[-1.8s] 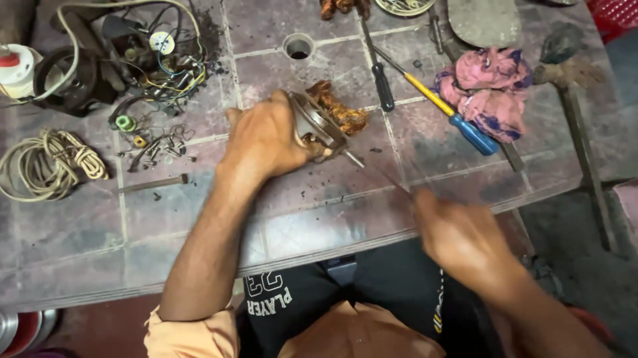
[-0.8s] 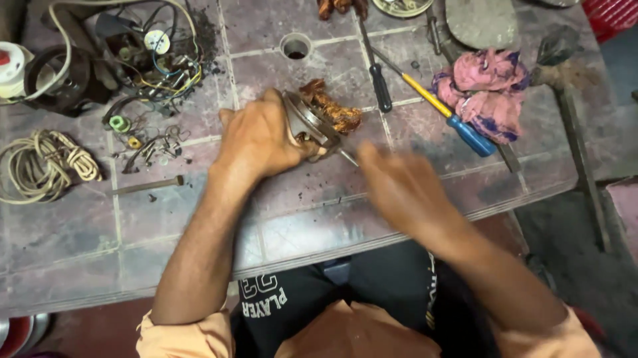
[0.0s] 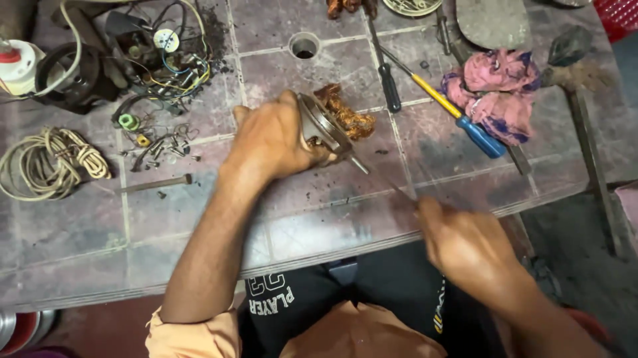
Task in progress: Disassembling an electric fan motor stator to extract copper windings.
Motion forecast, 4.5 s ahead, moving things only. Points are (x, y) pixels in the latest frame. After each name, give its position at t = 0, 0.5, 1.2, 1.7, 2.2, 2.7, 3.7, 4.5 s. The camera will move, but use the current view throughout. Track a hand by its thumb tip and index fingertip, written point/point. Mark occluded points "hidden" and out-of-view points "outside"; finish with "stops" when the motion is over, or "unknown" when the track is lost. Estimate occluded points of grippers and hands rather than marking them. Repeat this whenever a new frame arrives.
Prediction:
fan motor stator with copper windings: (329, 123) (331, 125) (341, 138) (334, 126) (334, 122) (335, 126) (327, 121) (329, 121)
rusty hacksaw blade: (367, 161) (371, 162) (330, 109) (341, 121) (305, 85) (325, 110) (370, 158) (319, 108)
left hand: (324, 157)/(281, 96) (331, 159)/(286, 105) (338, 178)/(301, 116) (338, 159)/(295, 115) (332, 156)/(292, 112) (338, 158)/(296, 110) (329, 155)/(283, 108) (332, 163)/(285, 103)
right hand: (423, 220)/(430, 212) (423, 217)/(429, 212) (378, 159)/(381, 161) (386, 169)/(396, 176) (372, 148)/(378, 155) (375, 163)/(380, 169) (416, 203)/(428, 205) (360, 154)/(367, 163)

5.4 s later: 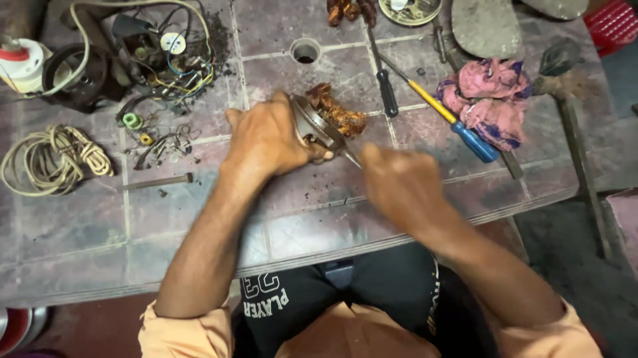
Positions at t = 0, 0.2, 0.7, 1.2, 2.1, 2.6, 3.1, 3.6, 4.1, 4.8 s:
fan motor stator with copper windings: (322, 121) (324, 126) (323, 127) (324, 125) (326, 125) (325, 122) (334, 142) (337, 144) (338, 143) (342, 142)
rusty hacksaw blade: (325, 117) (372, 168) (366, 164) (358, 157) (316, 106) (339, 136) (323, 111) (321, 107) (355, 98) (351, 140)
left hand: (330, 154)/(282, 107) (329, 163)/(284, 112) (330, 161)/(286, 112) (330, 160)/(290, 112) (328, 160)/(292, 106) (327, 157)/(283, 111) (330, 180)/(297, 124) (332, 180)/(303, 121) (336, 178)/(305, 127) (338, 177)/(305, 127)
right hand: (367, 160)/(373, 162) (420, 214)/(431, 214) (416, 213)/(428, 214) (399, 200)/(407, 199) (362, 147)/(372, 151) (384, 189)/(384, 177) (368, 162)/(375, 165) (372, 165)/(371, 160) (416, 186)/(417, 176) (403, 201)/(403, 189)

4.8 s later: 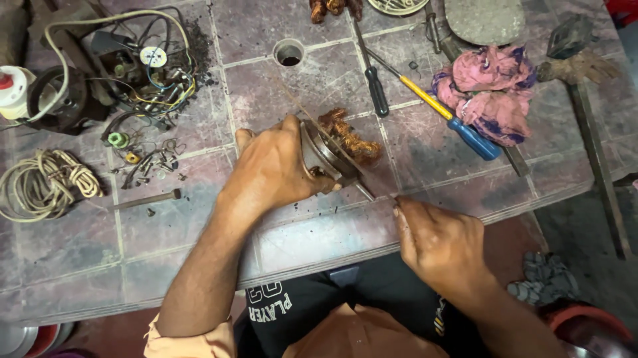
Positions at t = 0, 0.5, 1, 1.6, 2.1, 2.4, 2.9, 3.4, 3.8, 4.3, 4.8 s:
fan motor stator with copper windings: (333, 151) (333, 149) (318, 133) (316, 134) (319, 143) (329, 143) (312, 127) (318, 134) (329, 151) (320, 131) (329, 140)
rusty hacksaw blade: (342, 149) (369, 183) (372, 183) (368, 175) (351, 163) (309, 114) (358, 167) (371, 184) (321, 136) (304, 111) (325, 131)
left hand: (330, 190)/(293, 137) (334, 188)/(286, 131) (324, 169)/(275, 123) (326, 172)/(277, 125) (324, 179)/(277, 130) (329, 180)/(289, 128) (318, 166)/(267, 114) (323, 170)/(268, 108) (321, 188)/(291, 140) (328, 174)/(276, 98) (334, 180)/(290, 121)
right hand: (400, 214)/(400, 201) (428, 246)/(434, 243) (432, 243)/(448, 250) (424, 234)/(434, 233) (393, 204)/(403, 204) (364, 171)/(368, 160) (408, 220)/(414, 211) (417, 229)/(427, 228) (370, 181)/(376, 192) (354, 165)/(360, 170) (365, 173)/(377, 181)

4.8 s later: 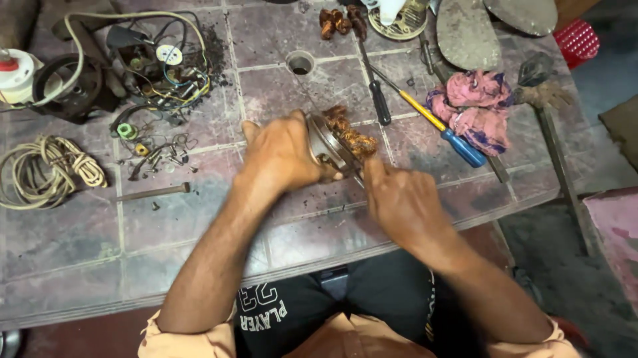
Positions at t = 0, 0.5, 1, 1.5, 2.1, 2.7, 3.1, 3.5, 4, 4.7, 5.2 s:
fan motor stator with copper windings: (334, 143) (316, 129) (326, 131) (324, 130) (323, 134) (318, 132) (321, 130) (332, 138) (339, 140) (344, 145) (341, 155)
rusty hacksaw blade: (333, 133) (349, 147) (324, 122) (316, 118) (312, 118) (318, 123) (363, 166) (328, 113) (315, 85) (391, 67) (380, 83)
left hand: (338, 179)/(299, 126) (324, 163)/(281, 128) (332, 161)/(286, 125) (328, 164)/(283, 124) (326, 167)/(295, 121) (321, 161)/(280, 124) (327, 164)/(283, 122) (330, 179)/(294, 131) (340, 179)/(306, 138) (337, 185)/(307, 130) (347, 200)/(324, 115)
right hand: (368, 170)/(377, 179) (405, 202)/(414, 202) (367, 160)/(376, 168) (359, 157)/(364, 162) (357, 156)/(365, 162) (360, 154)/(369, 159) (404, 206)/(410, 203) (374, 159)/(381, 158) (369, 185)/(358, 146) (436, 137)/(433, 113) (412, 120)/(416, 97)

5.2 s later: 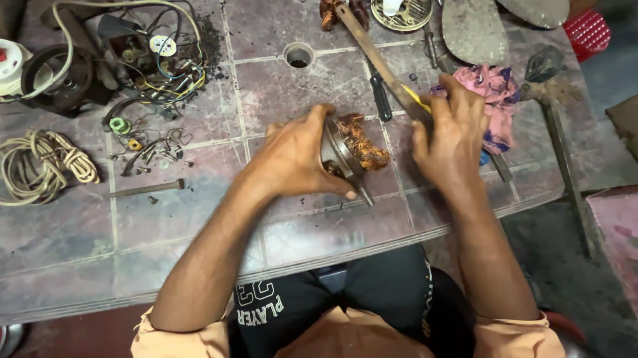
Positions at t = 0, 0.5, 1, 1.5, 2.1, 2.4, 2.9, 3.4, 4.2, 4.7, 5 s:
fan motor stator with copper windings: (345, 152) (306, 127) (307, 131) (307, 138) (294, 133) (301, 124) (295, 119) (290, 114) (292, 107) stops
black-handled screwdriver: (374, 74) (374, 74) (374, 74) (374, 74) (380, 73) (362, 55) (349, 70) (398, 47) (425, 79) (383, 97) (381, 104)
left hand: (349, 198)/(328, 108) (333, 150)/(280, 91) (269, 160)/(254, 90) (294, 118)/(253, 48) (291, 176)/(278, 73) (296, 168)/(296, 82) (311, 139)/(273, 60) (301, 122)/(279, 68) (303, 123)/(277, 73) (302, 119)/(274, 72) (301, 117)/(273, 72)
right hand: (420, 117)/(426, 93) (307, 184)/(320, 120) (344, 142)/(319, 80) (394, 70)/(391, 64) (389, 83)/(388, 71) (351, 78)/(345, 57) (327, 98)/(335, 82) (408, 72)/(409, 42) (434, 73)/(436, 62) (378, 98)/(397, 78) (365, 106)/(392, 91)

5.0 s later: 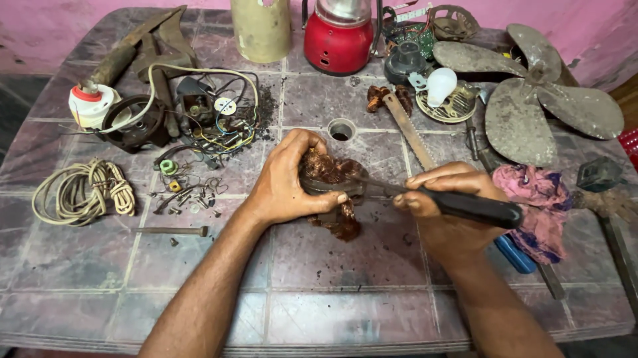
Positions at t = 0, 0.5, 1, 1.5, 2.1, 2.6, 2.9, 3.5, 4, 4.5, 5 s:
fan motor stator with copper windings: (333, 184) (335, 183) (331, 187) (329, 190) (330, 188) (336, 189) (336, 188) (333, 194) (337, 196) (338, 185) (338, 186)
black-handled screwdriver: (421, 195) (413, 193) (358, 228) (397, 209) (421, 206) (359, 222) (356, 214) (358, 225) (388, 214) (338, 221) (316, 237)
left hand: (340, 197)/(320, 154) (341, 196)/(322, 150) (345, 190)/(321, 148) (337, 182)/(316, 153) (337, 180)/(317, 152) (352, 186)/(327, 151) (351, 177)/(326, 144) (346, 182)/(328, 154) (347, 175)/(322, 153) (354, 174)/(327, 150) (346, 163)/(321, 149)
right hand: (405, 196)/(433, 185) (410, 191)/(432, 179) (338, 215)/(349, 209) (373, 201)/(378, 199) (432, 207)/(419, 202) (341, 217)/(344, 214) (331, 218)/(343, 214) (337, 221)/(345, 216) (370, 212)/(379, 213) (321, 222)/(330, 215) (303, 245)/(307, 245)

